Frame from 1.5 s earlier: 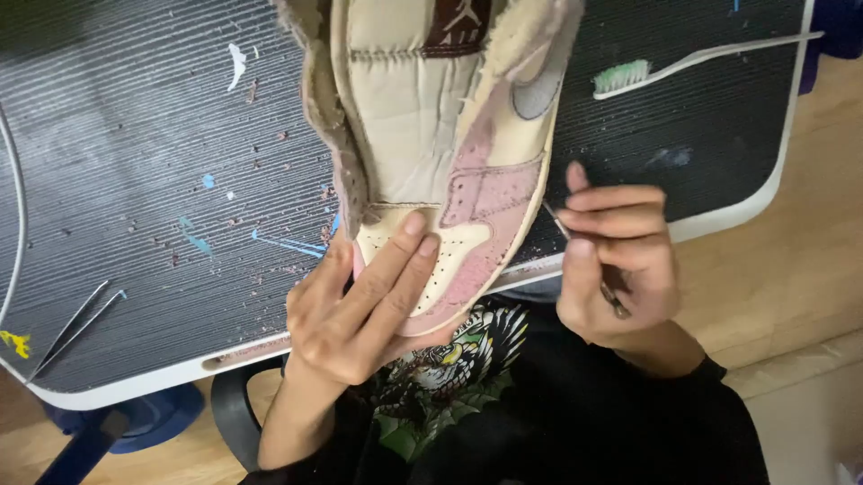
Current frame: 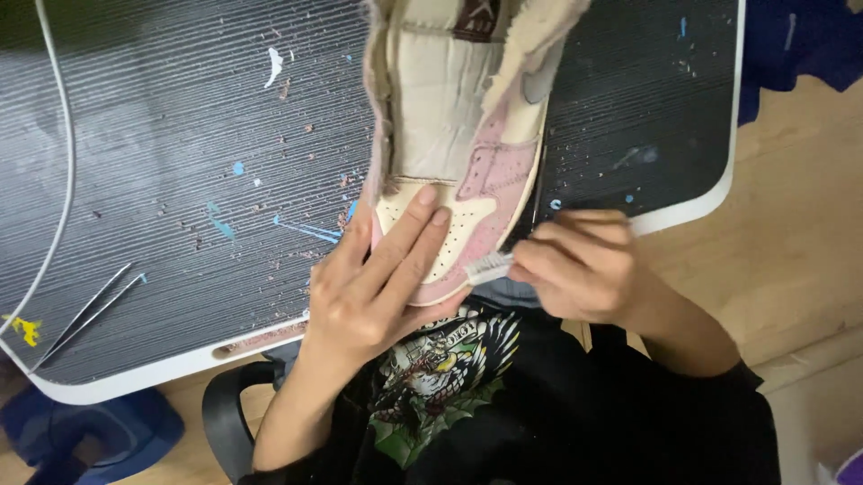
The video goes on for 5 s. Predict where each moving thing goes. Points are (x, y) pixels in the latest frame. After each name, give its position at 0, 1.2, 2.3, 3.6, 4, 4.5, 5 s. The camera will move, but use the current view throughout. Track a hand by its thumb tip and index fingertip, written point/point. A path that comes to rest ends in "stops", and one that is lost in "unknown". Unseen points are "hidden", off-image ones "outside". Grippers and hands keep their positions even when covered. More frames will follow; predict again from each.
white toothbrush with green bristles: (539, 260) (540, 232) (568, 207) (629, 174) (672, 99) stops
thin metal scraping tool: (537, 205) (537, 205) (537, 205) (537, 205) (537, 205) (559, 212) (582, 219)
left hand: (469, 276)/(442, 219) (472, 269)/(443, 214) (471, 270)/(441, 214) (469, 280)/(430, 215) (472, 280)/(429, 214) (472, 284)/(429, 216) (459, 252)/(449, 210)
right hand: (507, 259)/(524, 259) (541, 226)/(530, 233) (562, 220)/(550, 249) (608, 165)/(614, 187) (560, 170)/(559, 162) (569, 202)/(587, 248) (544, 218)/(553, 209)

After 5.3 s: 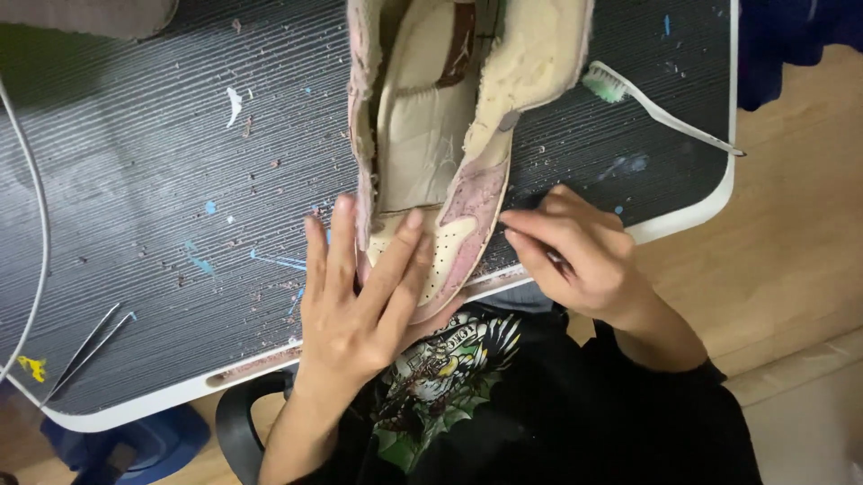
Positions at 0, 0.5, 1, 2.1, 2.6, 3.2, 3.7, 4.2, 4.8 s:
thin metal scraping tool: (550, 253) (492, 246) (551, 267) hidden hidden (495, 258) hidden hidden (492, 253)
left hand: (448, 270)/(425, 240) (459, 283)/(456, 235) stops
right hand: (506, 227)/(516, 210) (505, 241)/(506, 244) (499, 239)/(498, 234) (517, 233)/(513, 254) (501, 243)/(507, 245) (506, 247)/(505, 243) (504, 246)/(509, 245) (501, 249)/(503, 239) (505, 242)/(502, 241)

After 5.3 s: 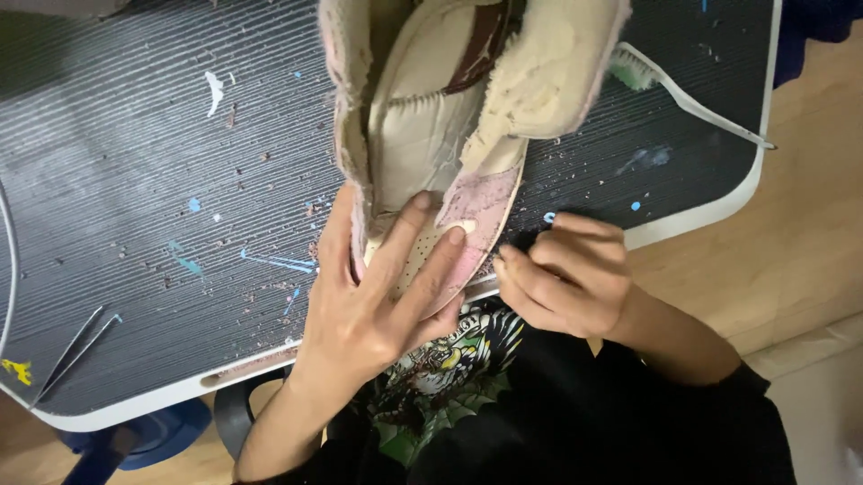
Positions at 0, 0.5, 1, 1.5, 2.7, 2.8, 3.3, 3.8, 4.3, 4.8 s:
thin metal scraping tool: (496, 255) (500, 247) (505, 240) (509, 232) (506, 238) (488, 257) (487, 261) (493, 257) (490, 260) (480, 265)
right hand: (510, 240)/(507, 244) (500, 246)/(509, 245) (504, 242)/(506, 239) (508, 237)/(510, 237) (503, 241)/(512, 254) (499, 246)/(510, 263) (495, 252)/(511, 272) (497, 252)/(511, 267) (490, 259)/(504, 267) (498, 254)/(506, 286)

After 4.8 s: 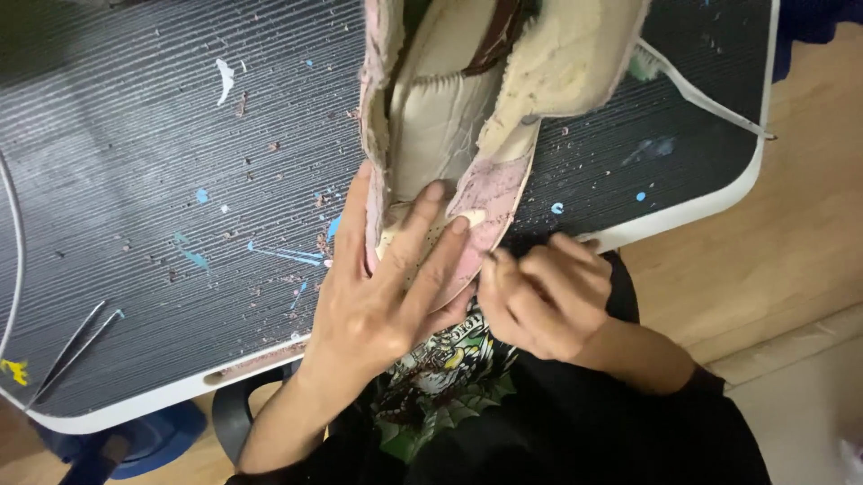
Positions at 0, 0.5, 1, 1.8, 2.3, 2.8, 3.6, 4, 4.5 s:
thin metal scraping tool: (488, 253) (489, 250) (486, 251) (504, 243) hidden hidden hidden (513, 242) (512, 248)
left hand: (485, 285)/(464, 222) (486, 279)/(463, 223) (487, 282)/(465, 222) (483, 275)/(465, 225) (480, 272)/(464, 222) (477, 277)/(464, 224) stops
right hand: (506, 242)/(514, 274) (495, 244)/(505, 263) (493, 246)/(504, 265) (507, 240)/(515, 251) (523, 229)/(530, 250) (524, 231)/(539, 259) (517, 243)/(537, 263) (521, 234)/(534, 249) (517, 241)/(527, 254)

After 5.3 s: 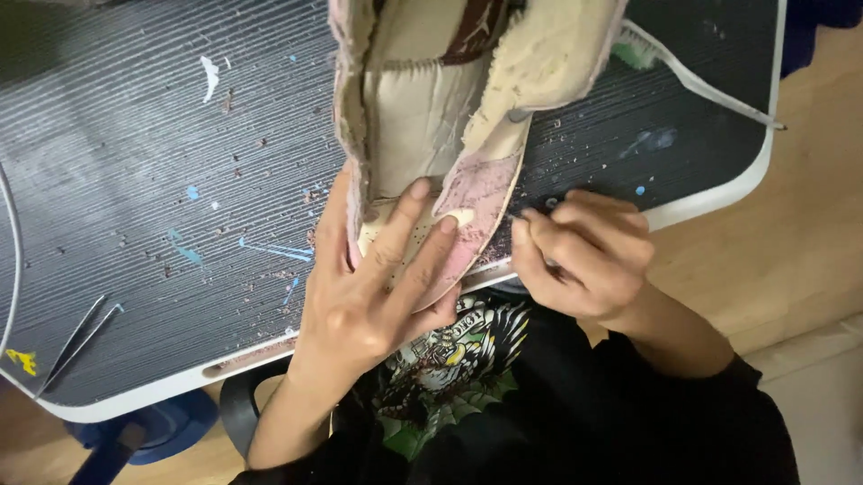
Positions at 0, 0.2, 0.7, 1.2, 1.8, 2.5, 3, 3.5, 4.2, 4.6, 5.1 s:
thin metal scraping tool: (518, 220) (510, 225) (511, 221) (506, 223) (504, 242) (501, 247) (510, 225) (509, 228) hidden hidden (480, 253)
right hand: (521, 220)/(528, 257) (505, 230)/(529, 258) (505, 222)/(523, 240) (503, 229)/(512, 233) (508, 235)/(523, 249) (503, 243)/(517, 249) (503, 234)/(520, 256) (509, 230)/(517, 256) (500, 242)/(517, 258) (502, 240)/(517, 249) (502, 239)/(519, 278)

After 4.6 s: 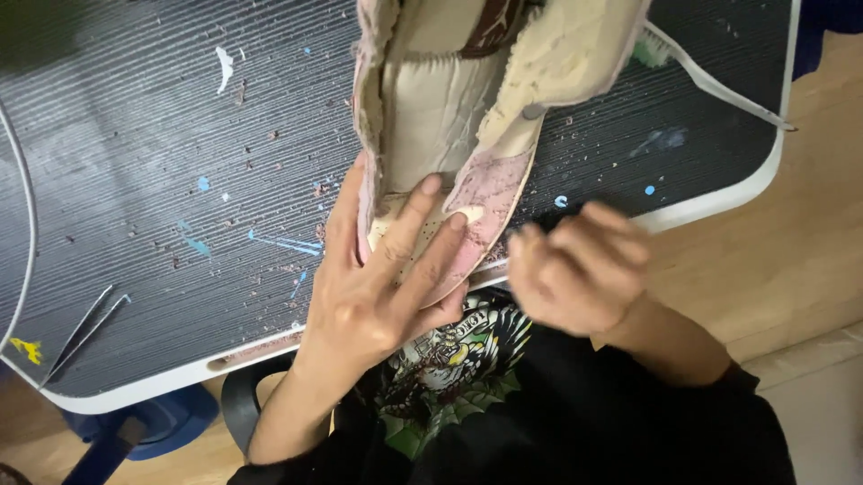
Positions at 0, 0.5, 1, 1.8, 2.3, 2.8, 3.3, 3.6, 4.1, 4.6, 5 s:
thin metal scraping tool: hidden (490, 248) (482, 242) (529, 221) (533, 216) (525, 231) (520, 230) (517, 229) (513, 228) hidden hidden
right hand: (513, 236)/(528, 244) (514, 234)/(529, 274) (487, 246)/(504, 256) (522, 224)/(542, 252) (528, 220)/(541, 237) (523, 226)/(539, 241) (522, 225)/(534, 237) (513, 242)/(525, 248) (510, 235)/(524, 260) (499, 240)/(513, 258) (517, 233)/(534, 262)

